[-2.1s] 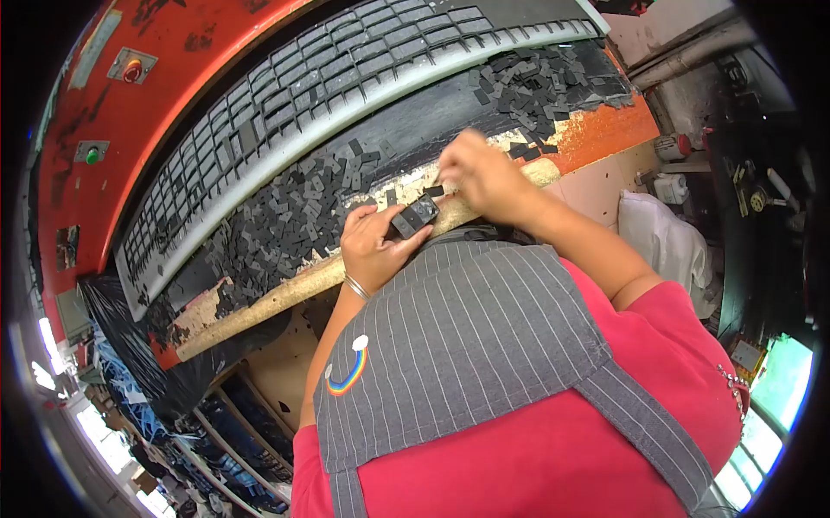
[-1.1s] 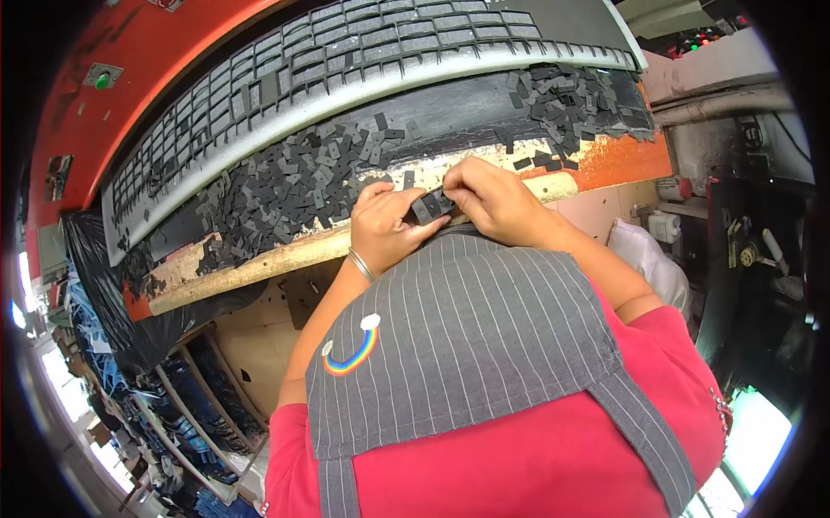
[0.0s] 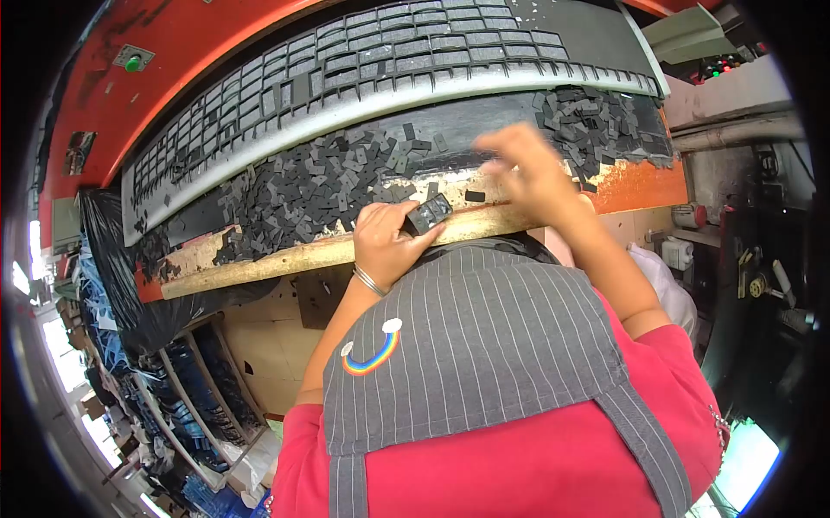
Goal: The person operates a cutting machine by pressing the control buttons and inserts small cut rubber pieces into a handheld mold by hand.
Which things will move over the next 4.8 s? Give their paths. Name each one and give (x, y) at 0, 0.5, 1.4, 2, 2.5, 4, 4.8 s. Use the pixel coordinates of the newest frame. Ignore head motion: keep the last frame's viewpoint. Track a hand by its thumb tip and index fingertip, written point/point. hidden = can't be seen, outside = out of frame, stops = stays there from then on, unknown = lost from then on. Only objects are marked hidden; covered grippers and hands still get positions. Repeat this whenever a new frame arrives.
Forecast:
black rectangular cutting die: (428, 214) (415, 224) (422, 220) (422, 220) (415, 225) (471, 189) hidden
left hand: (440, 227)/(417, 206) (430, 227)/(415, 211) (433, 227)/(417, 210) (435, 227)/(417, 209) (431, 227)/(418, 218) (471, 199)/(459, 168) unknown
right hand: (484, 172)/(481, 145) (419, 224)/(423, 219) (422, 200)/(422, 186) (425, 206)/(426, 198) (425, 224)/(415, 216) (478, 156)/(476, 183) unknown

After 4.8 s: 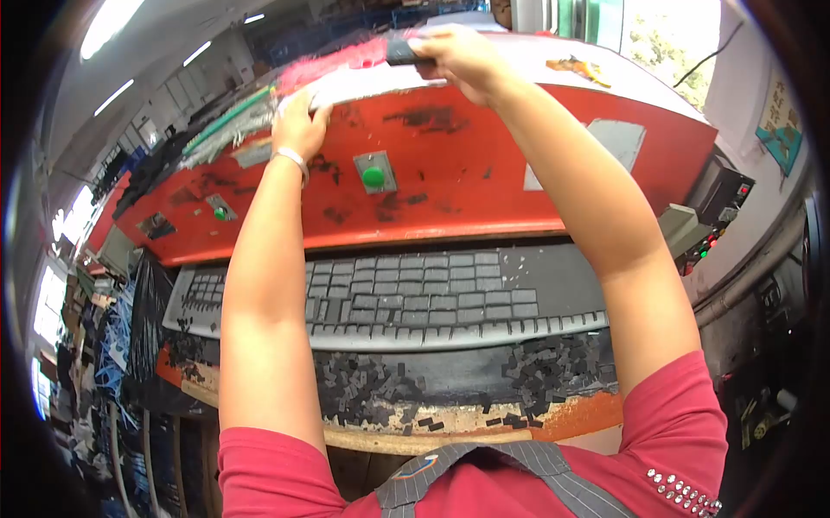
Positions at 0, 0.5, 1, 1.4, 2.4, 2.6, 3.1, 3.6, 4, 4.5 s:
black rectangular cutting die: (409, 51) (477, 141) (519, 212) (540, 255) hidden hidden hidden hidden (530, 265) (516, 275)

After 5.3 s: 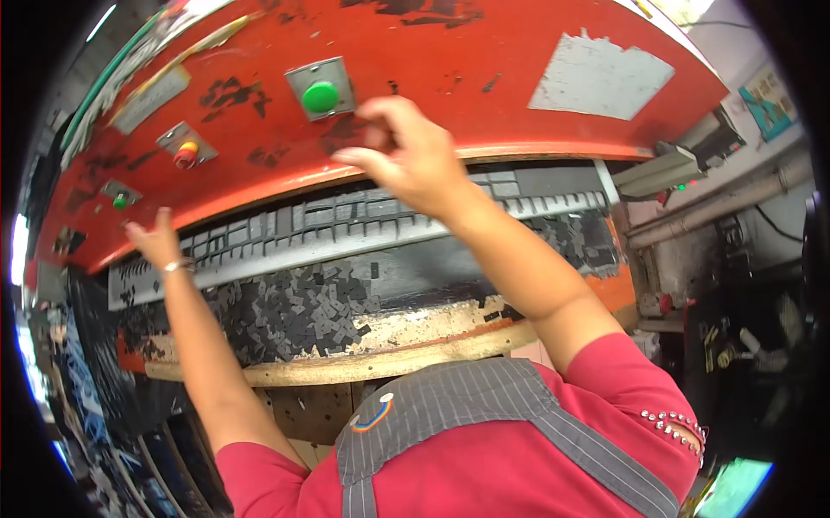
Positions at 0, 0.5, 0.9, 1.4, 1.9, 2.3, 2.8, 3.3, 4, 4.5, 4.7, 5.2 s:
black rectangular cutting die: hidden hidden hidden (483, 154) (464, 299) (409, 337) (381, 353) (376, 353) (372, 357) (370, 357) (379, 352) (368, 349)
left hand: (161, 209)/(129, 223) (304, 331)/(296, 311) (426, 357)/(421, 353) (429, 343)/(419, 349) (452, 340)/(426, 293) (416, 354)/(397, 329) (397, 360)/(382, 339) (384, 366)/(366, 345) stops
right hand: (346, 161)/(370, 119) (432, 347)/(430, 316) (472, 363)/(462, 340) (487, 165)/(487, 140) (459, 267)/(450, 286) (412, 318)/(409, 308) (392, 364)/(381, 346) (358, 338)/(356, 321) (385, 366)/(374, 344) (383, 367)/(380, 356) (416, 322)/(419, 317) (422, 327)/(420, 316)

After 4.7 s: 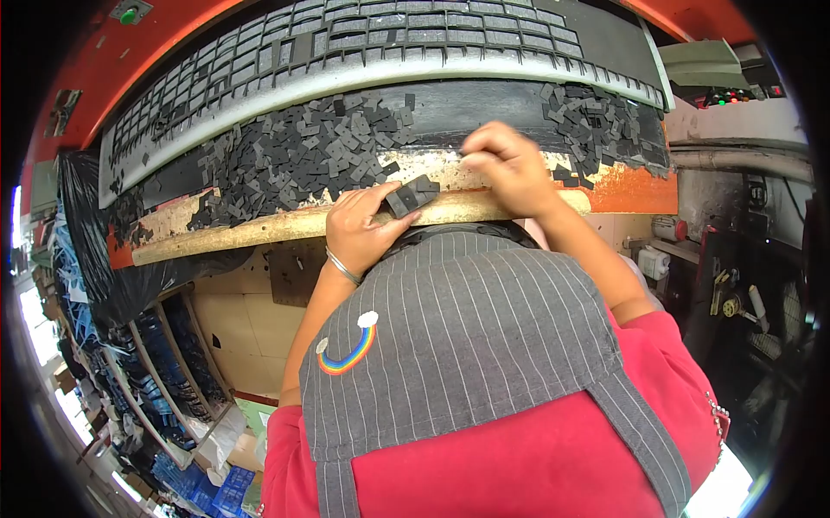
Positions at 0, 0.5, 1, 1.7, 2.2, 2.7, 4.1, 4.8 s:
black rectangular cutting die: (412, 196) (400, 191) (444, 194) (428, 200) stops
left hand: (416, 214)/(398, 185) (414, 212)/(390, 183) (445, 217)/(431, 183) (437, 216)/(424, 186) (438, 215)/(423, 185) (436, 214)/(422, 182) stops
right hand: (468, 160)/(470, 155) (466, 172)/(463, 159) (499, 145)/(502, 134) (446, 200)/(450, 191) (448, 201)/(444, 188) (449, 178)/(452, 174) (439, 202)/(436, 190) (449, 198)/(441, 181)

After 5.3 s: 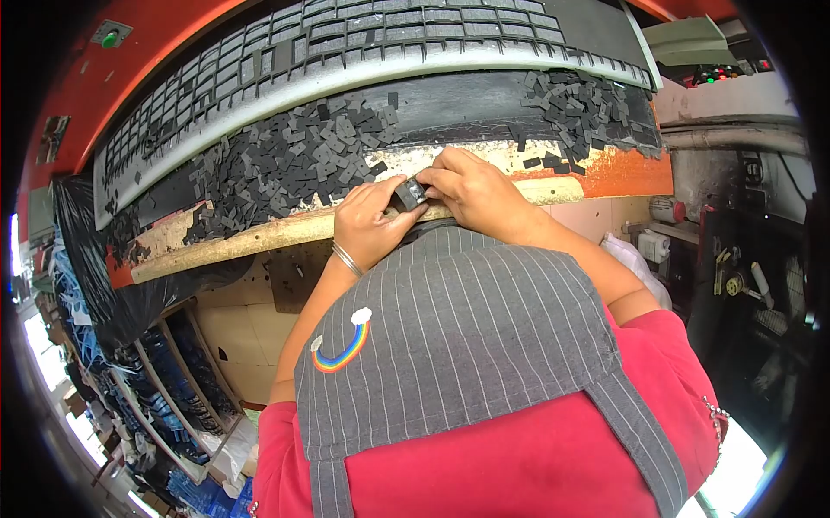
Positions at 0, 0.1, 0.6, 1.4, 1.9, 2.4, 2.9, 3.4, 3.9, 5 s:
black rectangular cutting die: (411, 194) (412, 193) (408, 190) (338, 202) (340, 201) (339, 205) (340, 202) (339, 204) (339, 202) (331, 211)
left hand: (420, 207)/(405, 178) (421, 207)/(405, 179) (411, 209)/(393, 180) (347, 213)/(323, 193) stops
right hand: (431, 195)/(424, 179) (430, 191)/(425, 178) (499, 102)/(509, 86) (355, 181)/(345, 167) (361, 177)/(360, 166) (358, 193)/(352, 185) (361, 177)/(355, 166) (357, 193)/(352, 185) (348, 181)/(346, 170) (338, 201)/(340, 194)

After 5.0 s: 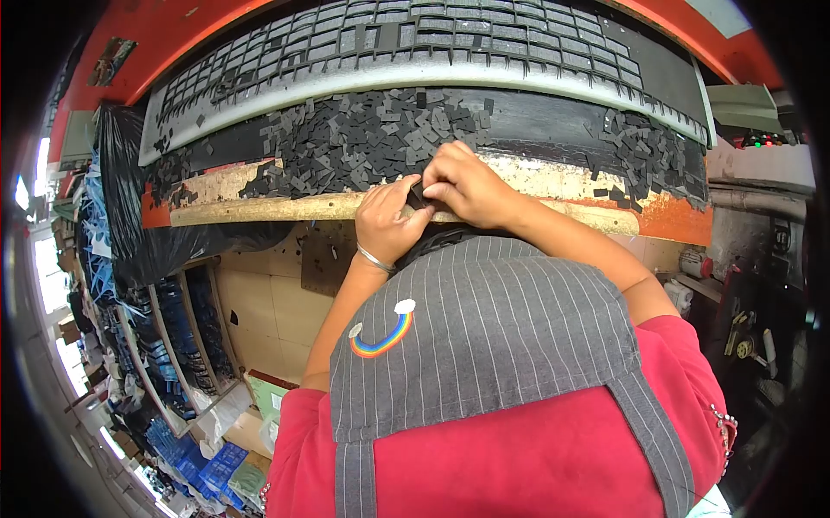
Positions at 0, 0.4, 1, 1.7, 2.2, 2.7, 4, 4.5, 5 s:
black rectangular cutting die: (420, 196) (419, 199) (474, 117) (613, 7) (609, 7) hidden hidden hidden (618, 42)
left hand: (430, 204)/(417, 177) (426, 206)/(416, 177) (473, 137)/(469, 101) (519, 109)/(510, 77) (573, 126)/(571, 107) outside (510, 90)/(508, 72) (548, 161)/(543, 158) (635, 192)/(625, 148)
right hand: (430, 188)/(434, 181) (428, 198)/(423, 189) (484, 86)/(485, 107) (615, 13)/(617, 0) (614, 17)/(619, 3) outside (570, 149)/(577, 116) (600, 156)/(593, 135) (615, 48)/(621, 31)

